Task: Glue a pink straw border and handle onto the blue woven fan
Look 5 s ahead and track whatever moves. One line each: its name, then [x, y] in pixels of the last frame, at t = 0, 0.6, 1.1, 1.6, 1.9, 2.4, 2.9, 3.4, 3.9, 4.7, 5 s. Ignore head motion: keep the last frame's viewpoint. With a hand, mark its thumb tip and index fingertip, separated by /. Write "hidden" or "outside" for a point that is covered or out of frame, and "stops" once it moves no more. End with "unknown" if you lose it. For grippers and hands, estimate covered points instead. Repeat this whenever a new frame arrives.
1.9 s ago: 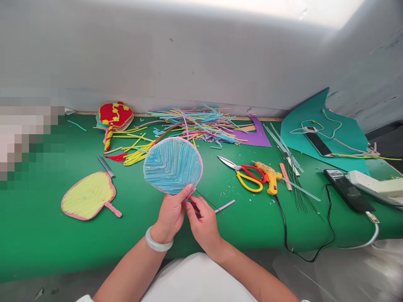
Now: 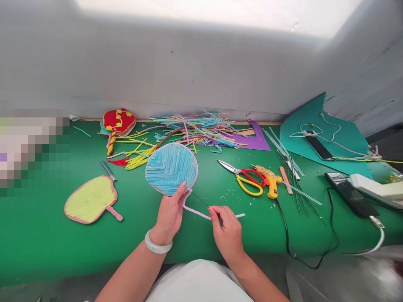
blue woven fan with wire stem: [171, 169] [171, 169] [171, 170] [171, 169] [170, 170] [169, 170] [168, 172] [180, 173] [183, 173] [180, 174] [177, 173]
bent pink pipe cleaner: [207, 216] [207, 216] [207, 216] [207, 216] [206, 215] [209, 214] [211, 206] [213, 211] [209, 214] [216, 223] [232, 236]
left hand: [186, 183]/[182, 177] [189, 184]/[182, 173] [190, 186]/[184, 177] [186, 184]/[182, 177] [186, 184]/[181, 176] [184, 184]/[176, 172] [181, 183]/[172, 170] [192, 188]/[185, 172] [194, 190]/[188, 175] [190, 187]/[183, 172] [188, 186]/[180, 171]
right hand: [212, 210]/[209, 213] [213, 209]/[209, 213] [212, 209]/[208, 212] [212, 209]/[208, 211] [212, 208]/[209, 210] [214, 207]/[211, 208] [214, 207]/[211, 207] [203, 204]/[197, 197] [199, 203]/[195, 199] [208, 212]/[203, 217] [220, 225]/[218, 232]

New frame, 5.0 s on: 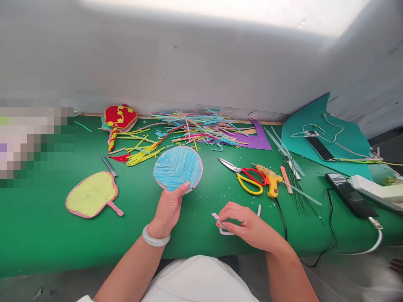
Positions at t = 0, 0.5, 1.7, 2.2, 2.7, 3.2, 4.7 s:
blue woven fan with wire stem: [178, 170] [173, 168] [191, 175] [193, 173] [177, 166] [182, 166] [169, 164]
bent pink pipe cleaner: [232, 233] [260, 223] [211, 230] [201, 207] [207, 182] [213, 185] [208, 192]
left hand: [189, 183]/[181, 168] [186, 180]/[175, 166] [196, 199]/[196, 190] [199, 194]/[198, 180] [190, 178]/[192, 180] [198, 186]/[195, 181] [190, 183]/[183, 173]
right hand: [220, 222]/[217, 229] [259, 222]/[257, 229] [229, 187]/[215, 189] [214, 165]/[207, 163] [211, 183]/[206, 182] [208, 184]/[207, 185] [196, 190]/[189, 186]

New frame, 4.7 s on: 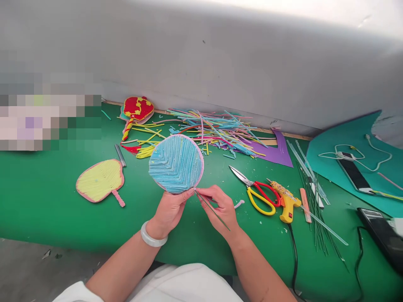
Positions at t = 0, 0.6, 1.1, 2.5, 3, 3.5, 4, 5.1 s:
blue woven fan with wire stem: [176, 164] [172, 163] [175, 162] [181, 157] [185, 155] [190, 155] [193, 156] [176, 151]
bent pink pipe cleaner: [213, 203] [207, 201] [201, 200] [196, 199] [201, 208] [199, 206] [231, 233] [197, 206]
left hand: [195, 189]/[189, 177] [192, 185]/[185, 172] [194, 186]/[190, 179] [193, 184]/[191, 182] [193, 184]/[191, 183] [195, 185]/[194, 184] [196, 186]/[194, 186] [186, 180]/[185, 184]
right hand: [200, 198]/[193, 192] [195, 198]/[191, 192] [197, 199]/[198, 206] [195, 198]/[193, 205] [194, 199]/[191, 206] [194, 198]/[192, 207] [193, 197]/[191, 206] [196, 191]/[195, 205]

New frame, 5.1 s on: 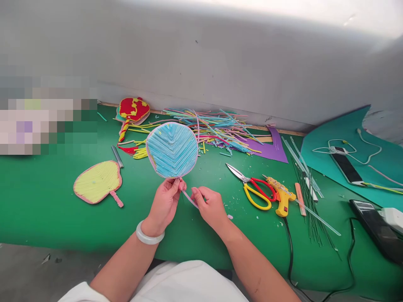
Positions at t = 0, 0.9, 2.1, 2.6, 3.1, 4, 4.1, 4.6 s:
blue woven fan with wire stem: [172, 150] [178, 151] [185, 162] [183, 163] [180, 167] [184, 173] stops
bent pink pipe cleaner: [195, 204] [202, 225] [217, 192] [217, 185] [223, 202] [218, 203] stops
left hand: [182, 178]/[181, 182] [184, 179]/[183, 183] [185, 178]/[187, 179] [182, 176]/[187, 177] [179, 172]/[183, 173] [184, 184]/[181, 171] stops
right hand: [193, 189]/[193, 203] [185, 197]/[184, 200] [211, 193]/[212, 199] [216, 188]/[218, 179] [188, 200]/[186, 205] [198, 228]/[194, 234] [197, 229]/[193, 236] [197, 230]/[190, 233]

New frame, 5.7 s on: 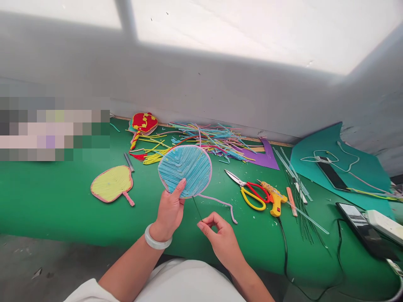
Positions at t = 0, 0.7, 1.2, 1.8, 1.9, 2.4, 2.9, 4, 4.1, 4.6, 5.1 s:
blue woven fan with wire stem: [185, 171] [188, 172] [192, 174] [194, 176] [194, 177] [196, 177] [199, 180] [189, 176] [189, 175] [187, 173] [192, 165]
left hand: [186, 179]/[182, 169] [190, 182]/[187, 172] [194, 186]/[192, 176] [195, 187]/[194, 178] [195, 188]/[194, 177] [197, 188]/[197, 179] [198, 191]/[199, 182] [189, 184]/[187, 174] [188, 184]/[186, 173] [189, 182]/[188, 173] [200, 187]/[203, 184]
right hand: [199, 220]/[204, 229] [201, 215]/[197, 224] [200, 218]/[200, 225] [200, 217]/[200, 224] [200, 218]/[202, 224] [203, 215]/[199, 222] [201, 217]/[204, 224] [200, 218]/[198, 227] [199, 219]/[198, 227] [203, 215]/[200, 216] [202, 207]/[198, 208]

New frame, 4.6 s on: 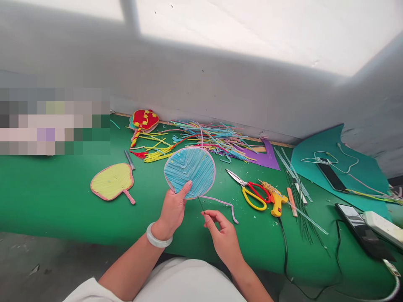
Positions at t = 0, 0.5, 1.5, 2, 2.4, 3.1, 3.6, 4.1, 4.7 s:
blue woven fan with wire stem: [190, 172] [195, 165] [171, 140] [176, 143] [190, 148] [199, 153] [191, 147] [193, 149] [206, 155]
bent pink pipe cleaner: [220, 201] [220, 201] [233, 181] [233, 177] [221, 180] [211, 182] stops
left hand: [192, 182]/[190, 172] [203, 186]/[205, 184] [183, 163]/[180, 163] [184, 163]/[179, 168] [196, 174]/[193, 170] [200, 177]/[199, 175] [198, 174]/[195, 171] [200, 177]/[197, 172] [204, 184]/[203, 179]
right hand: [206, 214]/[202, 216] [204, 207]/[200, 207] [229, 172]/[226, 173] [230, 169]/[228, 170] [216, 178]/[212, 177] [210, 181]/[207, 183] [211, 181]/[208, 182] [211, 181]/[206, 179] [210, 182]/[207, 185]

